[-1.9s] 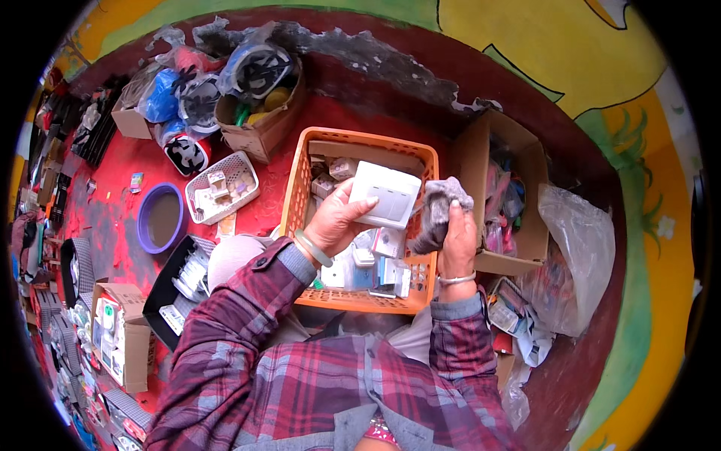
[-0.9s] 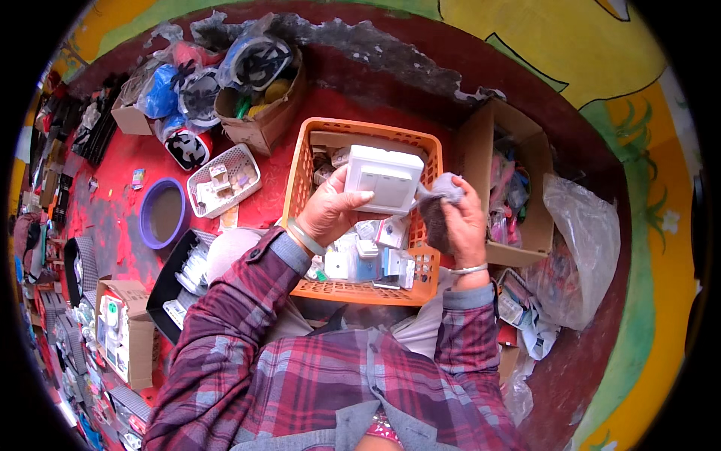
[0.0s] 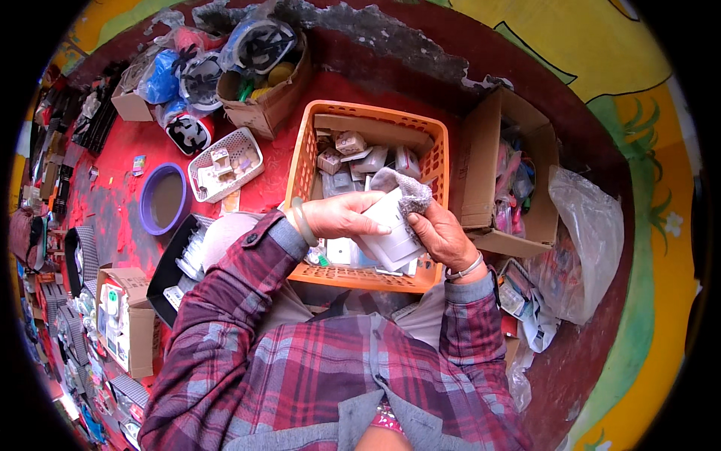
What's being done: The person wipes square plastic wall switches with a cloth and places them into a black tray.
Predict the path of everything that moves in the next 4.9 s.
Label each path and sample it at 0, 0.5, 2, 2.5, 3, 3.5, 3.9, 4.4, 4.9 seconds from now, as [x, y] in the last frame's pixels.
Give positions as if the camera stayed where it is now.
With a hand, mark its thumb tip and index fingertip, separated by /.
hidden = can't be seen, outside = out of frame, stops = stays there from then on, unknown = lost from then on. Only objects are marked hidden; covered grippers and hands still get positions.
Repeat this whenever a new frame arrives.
white square wall switch: [391, 229] [397, 220] [397, 192] [380, 193] [368, 170] [381, 180] [385, 197] [404, 181] [380, 168]
grey cleaning cloth: [407, 189] [427, 182] [441, 198] [410, 169] [394, 187] [417, 205] [413, 210] [381, 188] [372, 193]
left hand: [390, 228]/[403, 216] [394, 204]/[398, 194] [373, 168]/[387, 173] [369, 165]/[378, 170] [348, 142]/[360, 151] [363, 148]/[376, 163] [378, 172]/[383, 177] [379, 165]/[384, 183] [355, 148]/[364, 165]
right hand: [409, 217]/[401, 190] [424, 186]/[418, 177] [462, 171]/[442, 170] [406, 196]/[405, 186] [401, 207]/[394, 188] [412, 196]/[417, 188] [415, 194]/[419, 185] [391, 207]/[381, 190] [377, 218]/[367, 202]

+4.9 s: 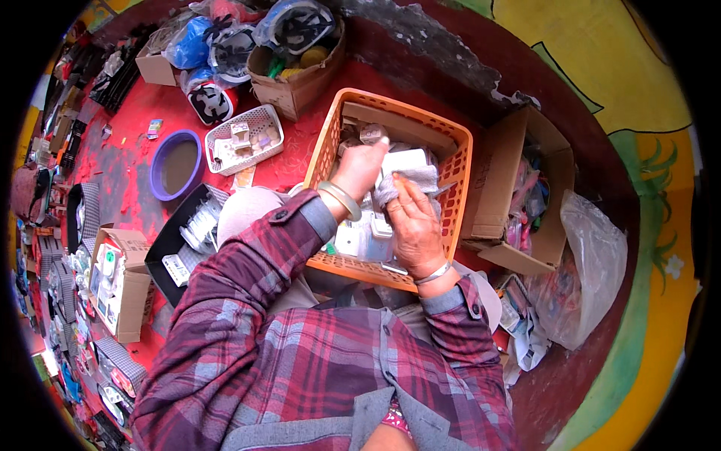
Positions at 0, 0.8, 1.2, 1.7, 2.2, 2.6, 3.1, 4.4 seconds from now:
white square wall switch: [404, 165] [406, 169] [411, 179] [404, 179] [403, 197] [409, 194] [404, 191] [408, 208]
grey cleaning cloth: [397, 188] [394, 192] [385, 199] [471, 206] [421, 209] [452, 206] [421, 227] [415, 227]
left hand: [384, 141]/[389, 160] [382, 147]/[391, 163] [387, 157]/[396, 170] [382, 140]/[396, 154] [392, 160]/[402, 175] [394, 154]/[403, 168] [387, 154]/[396, 169] [409, 189]/[396, 201]
right hand: [398, 214]/[390, 197] [391, 219]/[383, 204] [396, 216]/[387, 200] [502, 191]/[500, 167] [423, 195]/[441, 171] [477, 182]/[466, 171] [433, 190]/[433, 177] [429, 190]/[430, 192]

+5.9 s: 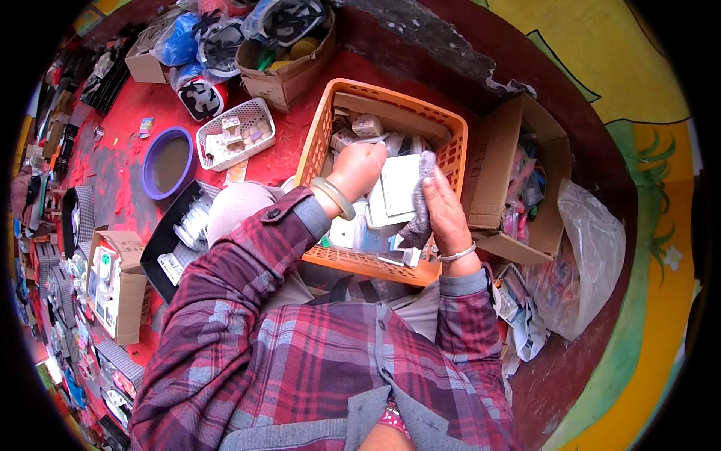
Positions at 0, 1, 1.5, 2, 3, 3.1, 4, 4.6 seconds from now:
white square wall switch: [397, 188] [393, 204] [399, 199] [412, 162] [408, 202] [406, 204] [416, 171] [420, 124]
grey cleaning cloth: [421, 205] [408, 198] [424, 175] [473, 192] [421, 155] [421, 160] [475, 149] [387, 119]
left hand: [383, 144]/[378, 163] [392, 159]/[385, 172] [395, 157]/[387, 168] [390, 131]/[405, 147] [402, 158]/[429, 163] [402, 158]/[428, 163] [384, 120]/[435, 123] [362, 105]/[404, 107]
right hand: [427, 177]/[424, 157] [409, 184]/[413, 180] [423, 180]/[427, 177] [511, 181]/[506, 162] [424, 169]/[429, 158] [421, 174]/[427, 164] [488, 131]/[485, 131] [370, 167]/[365, 128]

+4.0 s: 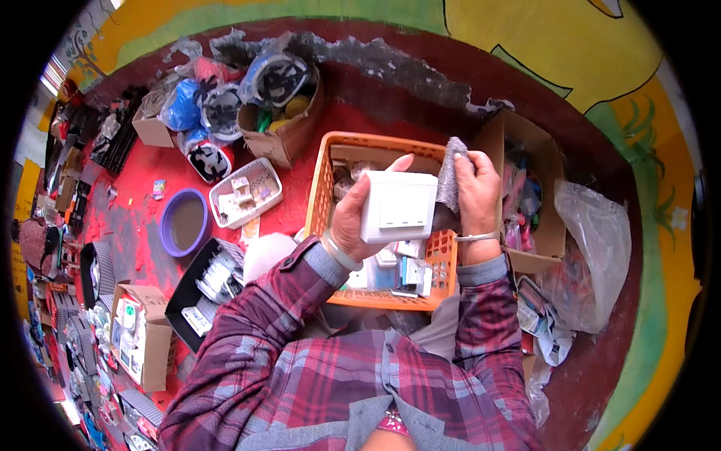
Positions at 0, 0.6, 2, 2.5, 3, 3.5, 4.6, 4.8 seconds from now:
white square wall switch: [399, 206] [399, 165] [368, 172] [369, 176] [369, 172] [366, 168] [411, 193] [409, 197]
grey cleaning cloth: [451, 176] [368, 166] [393, 177] [398, 177] [417, 184] [436, 188] [435, 187] [423, 177]
left hand: [362, 169]/[409, 161] [347, 158]/[382, 152] [335, 150]/[365, 142] [337, 152]/[370, 148] [333, 148]/[368, 143] [329, 144]/[373, 141] [415, 232]/[418, 165] [415, 234]/[416, 166]
right hand: [458, 157]/[457, 157] [361, 210]/[351, 178] [393, 193]/[391, 181] [398, 193]/[396, 183] [427, 183]/[425, 180] [456, 168]/[447, 157] [445, 172]/[439, 157] [432, 178]/[425, 161]

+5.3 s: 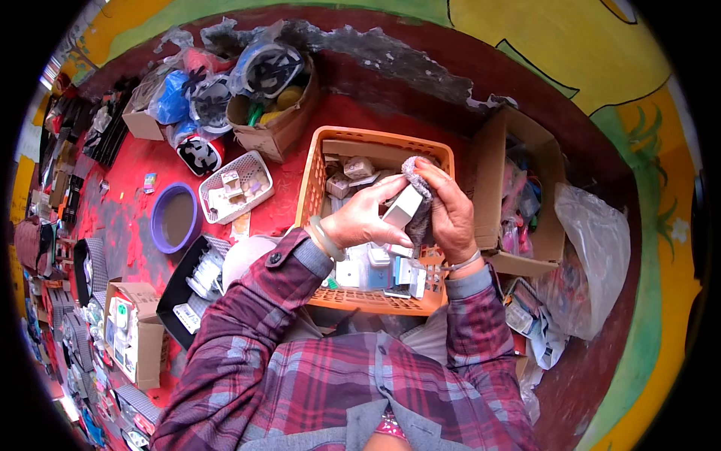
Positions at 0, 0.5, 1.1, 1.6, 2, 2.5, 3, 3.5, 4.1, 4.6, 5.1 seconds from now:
white square wall switch: [402, 209] [414, 181] [382, 186] [378, 193] [389, 187] [397, 213] [361, 198] [390, 213] [363, 201] [365, 205] [376, 202]
grey cleaning cloth: [419, 196] [391, 194] [447, 182] [407, 180] [413, 168] [410, 168] [367, 181] [430, 192] [393, 190] [389, 196] [395, 207]
left hand: [408, 244]/[415, 178] [403, 245]/[414, 183] [356, 159]/[385, 163] [358, 172]/[379, 171] [365, 176]/[388, 172] [383, 181]/[408, 189] [343, 156]/[373, 162] [378, 173]/[402, 188] [376, 181]/[397, 173] [387, 204]/[398, 187] [364, 176]/[389, 179]
right hand: [426, 196]/[414, 176] [417, 210]/[400, 191] [477, 166]/[471, 146] [421, 181]/[410, 157] [412, 183]/[417, 157] [419, 174]/[410, 162] [382, 228]/[366, 209] [456, 173]/[445, 161] [396, 193]/[398, 173] [400, 208]/[394, 192] [400, 202]/[396, 184]

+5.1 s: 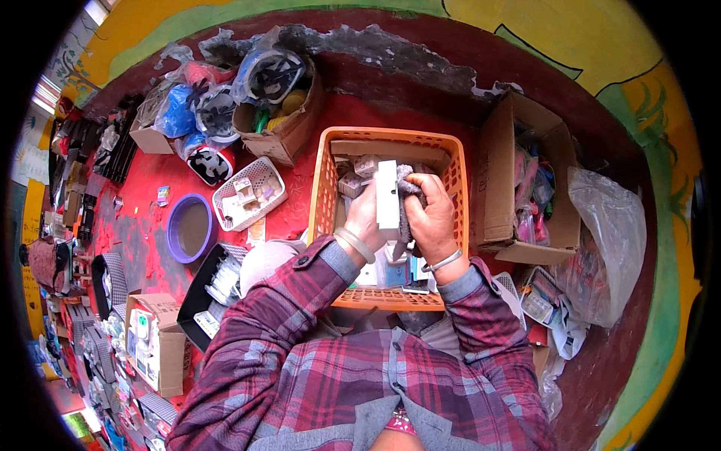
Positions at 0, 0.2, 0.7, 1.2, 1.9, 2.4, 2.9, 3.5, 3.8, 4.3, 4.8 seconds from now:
white square wall switch: [388, 198] [388, 200] [389, 198] [377, 171] [389, 184] [396, 201] [398, 202] [389, 183] [392, 183] [390, 187] [404, 186]
grey cleaning cloth: [406, 203] [402, 217] [394, 187] [449, 198] [426, 198] [416, 197] [420, 201] [441, 192] [375, 215] [417, 200] [404, 218]
left hand: [373, 174]/[399, 175] [373, 162]/[398, 171] [380, 164]/[405, 168] [318, 149]/[386, 142] [338, 157]/[405, 151] [366, 170]/[420, 169] [371, 169]/[421, 176] [336, 151]/[400, 151] [344, 156]/[397, 163] [343, 153]/[402, 157] [374, 170]/[420, 170]
right hand: [411, 197]/[406, 179] [406, 192]/[403, 181] [398, 196]/[399, 168] [478, 170]/[468, 148] [429, 187]/[437, 160] [415, 189]/[419, 178] [417, 186]/[424, 174] [448, 166]/[450, 158] [387, 214]/[385, 197] [417, 190]/[418, 178] [415, 187]/[421, 180]

